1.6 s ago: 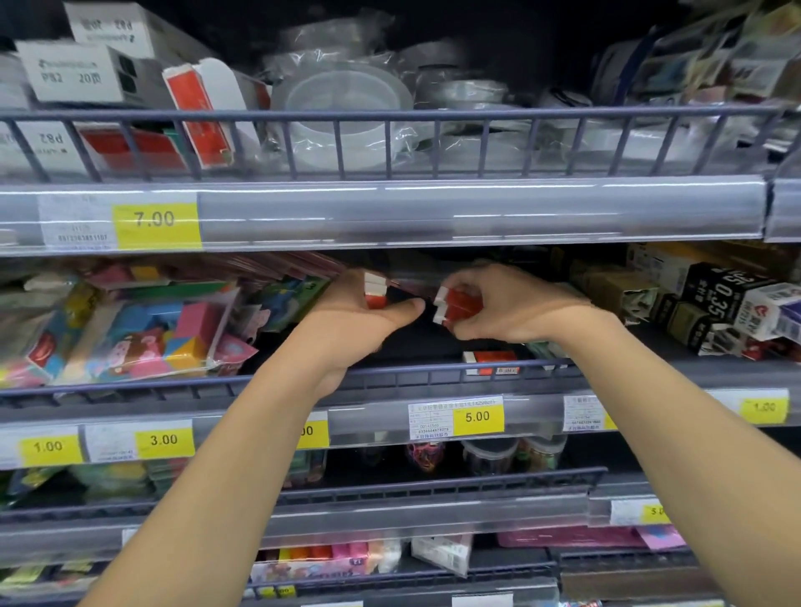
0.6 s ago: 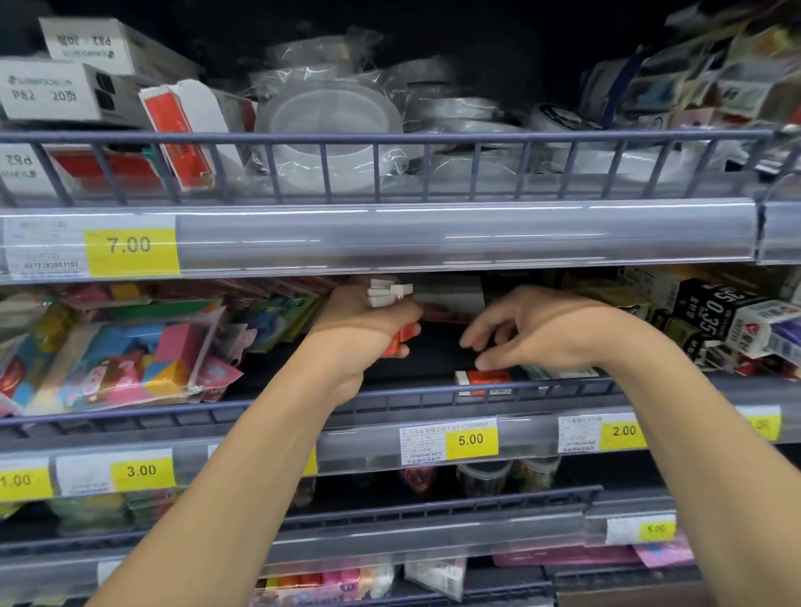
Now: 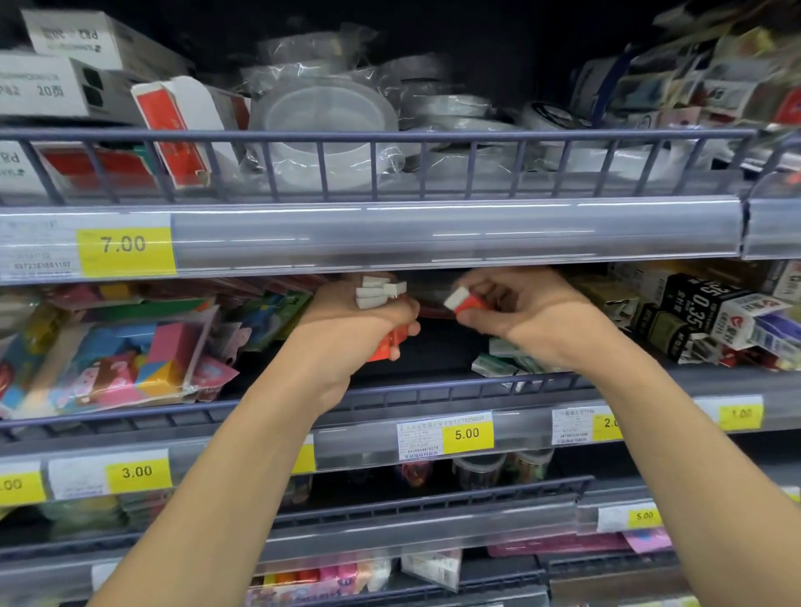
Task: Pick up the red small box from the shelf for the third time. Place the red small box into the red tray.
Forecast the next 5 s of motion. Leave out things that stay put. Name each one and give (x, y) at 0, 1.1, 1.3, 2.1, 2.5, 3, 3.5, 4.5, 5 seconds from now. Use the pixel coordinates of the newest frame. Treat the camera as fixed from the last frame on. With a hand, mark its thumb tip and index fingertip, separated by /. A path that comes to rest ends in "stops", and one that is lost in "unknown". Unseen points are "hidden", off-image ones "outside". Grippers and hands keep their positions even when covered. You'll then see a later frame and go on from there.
bunch of small red-and-white boxes: (382, 313) outside outside hidden hidden outside outside outside outside
small red-and-white box: (466, 302) outside outside outside outside outside outside outside outside
left hand: (414, 304)/(411, 302) outside outside outside outside outside outside outside outside
right hand: (457, 317)/(453, 294) outside outside outside outside outside outside outside outside

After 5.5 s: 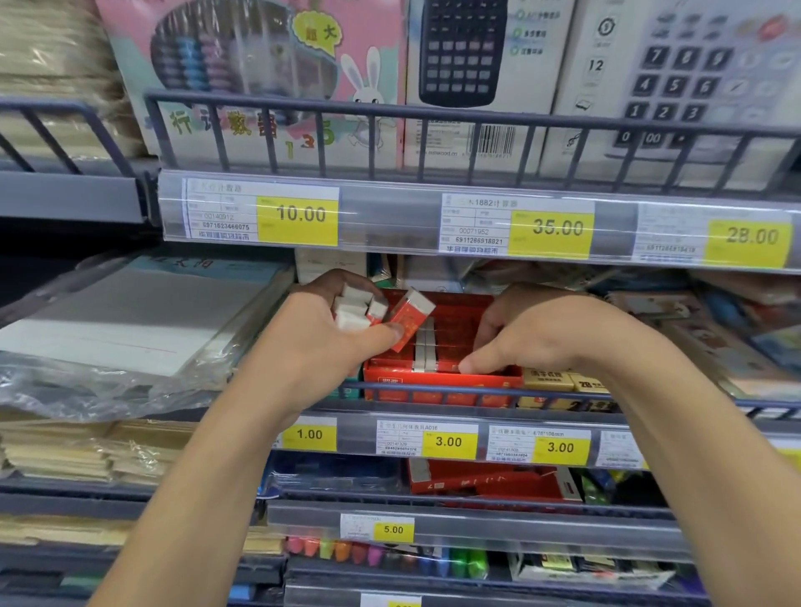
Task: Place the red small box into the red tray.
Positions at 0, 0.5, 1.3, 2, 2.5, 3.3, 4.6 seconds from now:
bunch of small red-and-white boxes: (358, 312) (360, 309) (348, 306) (340, 306) (337, 305) (330, 304) (343, 308)
small red-and-white box: (409, 319) (411, 315) (402, 310) (392, 308) (391, 306) (384, 300) (395, 307)
left hand: (406, 323)/(384, 291) (405, 325)/(388, 297) (391, 320)/(373, 307) (386, 314)/(357, 315) (385, 315)/(359, 315) (382, 308)/(344, 318) (393, 318)/(370, 294)
right hand: (452, 366)/(475, 359) (449, 366)/(467, 366) (391, 356)/(397, 361) (407, 361)/(407, 365) (408, 362)/(417, 366) (418, 340)/(425, 353) (413, 367)/(407, 365)

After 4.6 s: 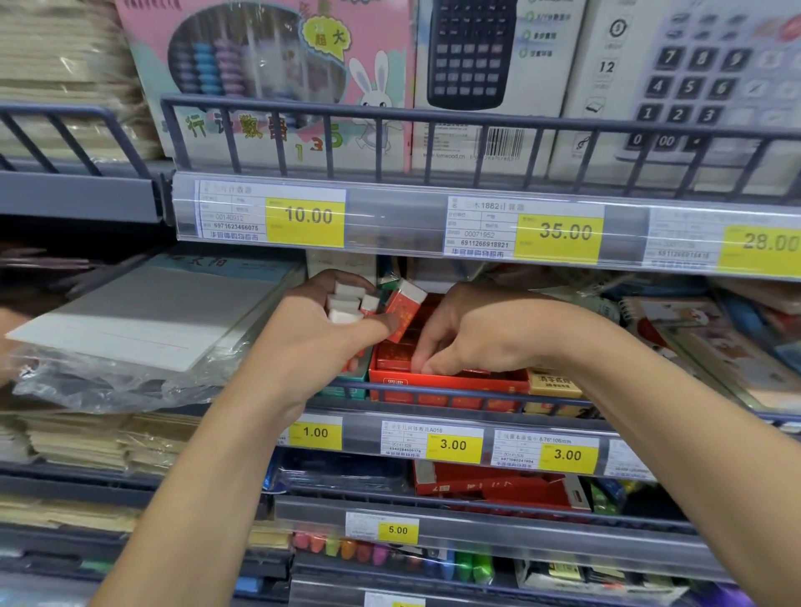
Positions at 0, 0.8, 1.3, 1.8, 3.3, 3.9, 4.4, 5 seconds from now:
bunch of small red-and-white boxes: (350, 309) (334, 308) (346, 307) (358, 306) (348, 296) (345, 292) (357, 295) (363, 299)
small red-and-white box: (402, 309) (420, 359) (411, 356) (401, 354) stops
small red-and-white box: hidden hidden hidden hidden (469, 354) (463, 368) stops
left hand: (399, 319)/(378, 295) (379, 314)/(360, 298) (388, 314)/(368, 299) (401, 315)/(379, 303) (393, 305)/(371, 294) (391, 304)/(368, 307) (406, 295)/(385, 305) (404, 252)/(386, 327)
right hand: (419, 369)/(414, 366) (416, 340)/(427, 342) (392, 363)/(422, 357) (461, 375)/(458, 355) (454, 356)/(437, 337) (433, 361)/(438, 358) (446, 366)/(441, 366) (379, 342)/(388, 311)

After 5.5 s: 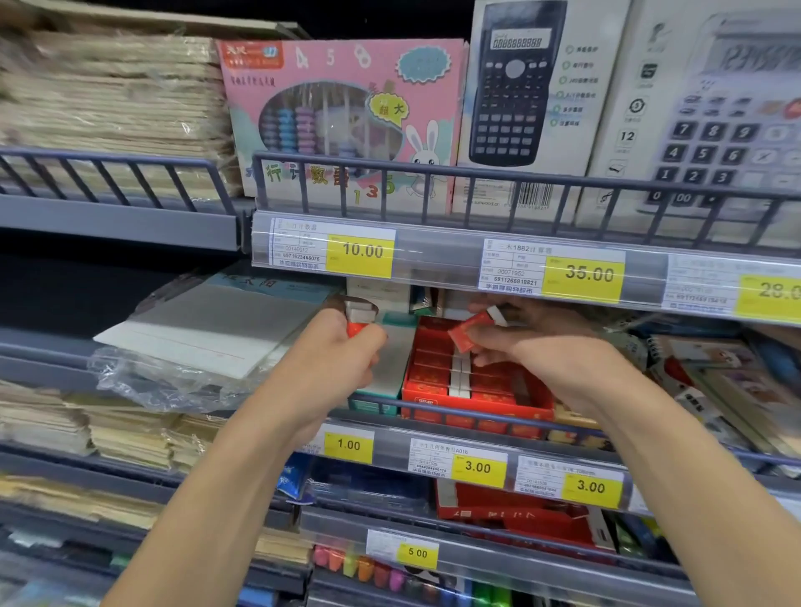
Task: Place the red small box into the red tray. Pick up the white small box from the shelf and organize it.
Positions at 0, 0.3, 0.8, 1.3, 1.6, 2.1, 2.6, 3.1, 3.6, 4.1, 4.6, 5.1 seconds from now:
bunch of small red-and-white boxes: (360, 318) (368, 327) (370, 332) (391, 331) (370, 324) hidden hidden hidden hidden hidden hidden hidden
small red-and-white box: (476, 328) (453, 338) (434, 345) (437, 347) (440, 349) (440, 349) hidden hidden hidden hidden hidden hidden
small red-and-white box: hidden hidden hidden (426, 333) (479, 312) (494, 347) (484, 352) hidden hidden hidden hidden hidden
small red-and-white box: hidden hidden hidden hidden hidden (389, 333) (406, 339) (443, 333) (434, 358) (433, 360) hidden hidden
left hand: (383, 339)/(367, 354) (390, 336)/(382, 341) (393, 339)/(391, 338) (414, 337)/(421, 368) (392, 332)/(389, 350) (403, 335)/(411, 342) (416, 335)/(419, 321) (431, 340)/(395, 355) (417, 360)/(391, 391) (384, 410)/(389, 393) outside outside
right hand: (468, 332)/(466, 316) (450, 343)/(450, 327) (433, 344)/(436, 340) (424, 347)/(416, 316) (482, 316)/(469, 319) (475, 353)/(480, 337) (460, 338)/(455, 309) (451, 346)/(447, 323) (440, 359)/(439, 354) (504, 430)/(495, 412) outside unknown

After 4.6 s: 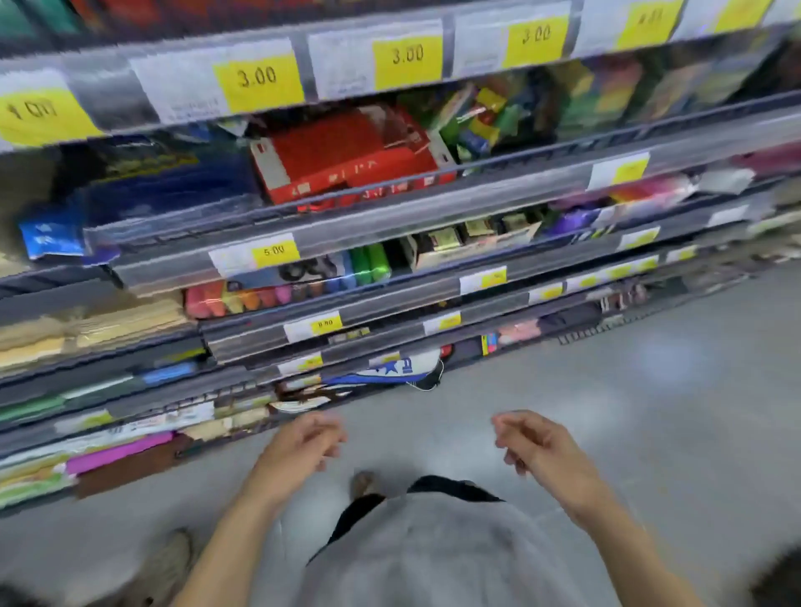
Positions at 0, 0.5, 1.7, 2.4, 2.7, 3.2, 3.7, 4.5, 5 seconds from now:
left hand: (335, 430)/(341, 428) (463, 481)/(462, 484) (764, 309)/(746, 312) outside outside outside outside outside outside
right hand: (500, 436)/(494, 437) (639, 588)/(629, 583) outside outside outside outside outside outside outside

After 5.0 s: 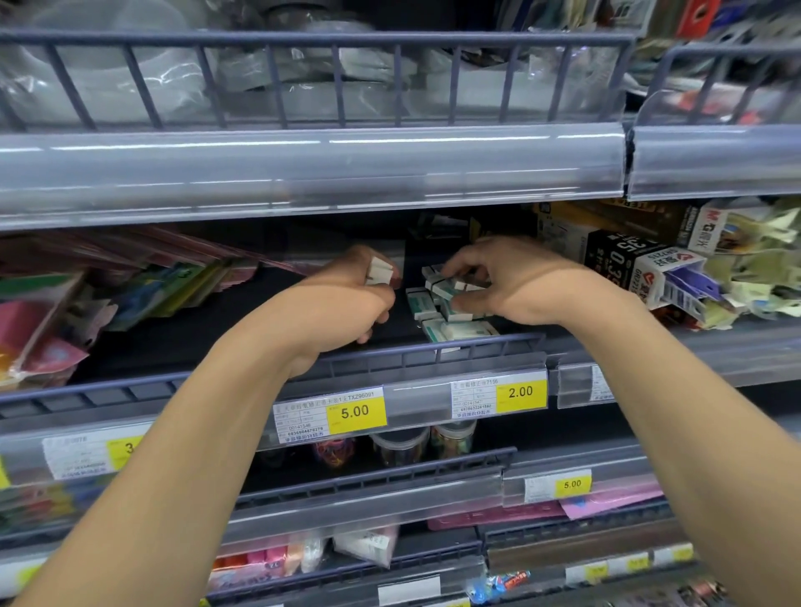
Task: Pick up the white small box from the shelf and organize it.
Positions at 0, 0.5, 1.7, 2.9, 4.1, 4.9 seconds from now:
bunch of small white-and-teal boxes: (379, 272) (380, 275) (371, 268) (371, 264) (354, 273) outside
small white-and-teal box: hidden hidden hidden hidden (432, 273) outside
left hand: (384, 292)/(399, 279) (427, 298)/(393, 272) (409, 260)/(408, 268) (415, 254)/(410, 269) (389, 280)/(382, 279) outside
right hand: (446, 301)/(437, 272) (441, 290)/(428, 256) (435, 294)/(422, 268) (428, 283)/(423, 255) (442, 277)/(433, 262) outside

